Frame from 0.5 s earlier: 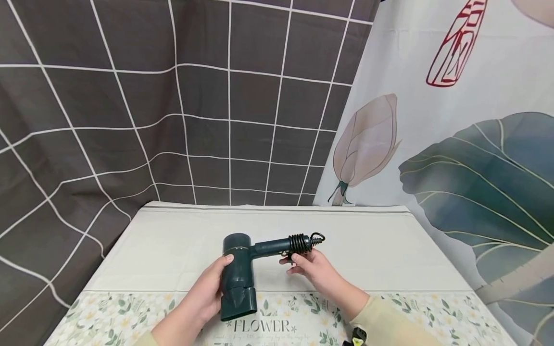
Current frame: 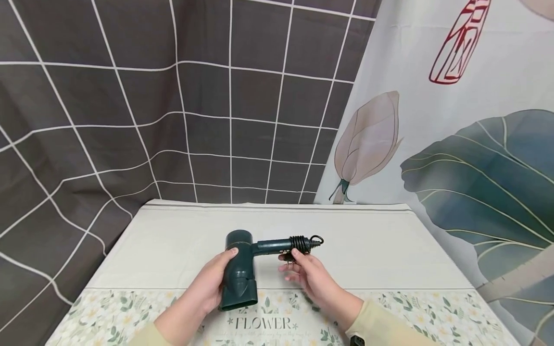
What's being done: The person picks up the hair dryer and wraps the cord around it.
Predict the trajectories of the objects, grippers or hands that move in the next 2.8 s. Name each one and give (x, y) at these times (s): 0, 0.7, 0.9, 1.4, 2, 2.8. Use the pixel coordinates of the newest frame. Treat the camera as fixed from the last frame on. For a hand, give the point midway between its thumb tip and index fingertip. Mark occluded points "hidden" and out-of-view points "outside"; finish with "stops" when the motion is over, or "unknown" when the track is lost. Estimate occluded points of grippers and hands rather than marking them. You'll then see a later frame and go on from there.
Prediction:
right hand: (290, 253) (294, 256) (295, 255) (297, 252) (305, 248) (304, 247)

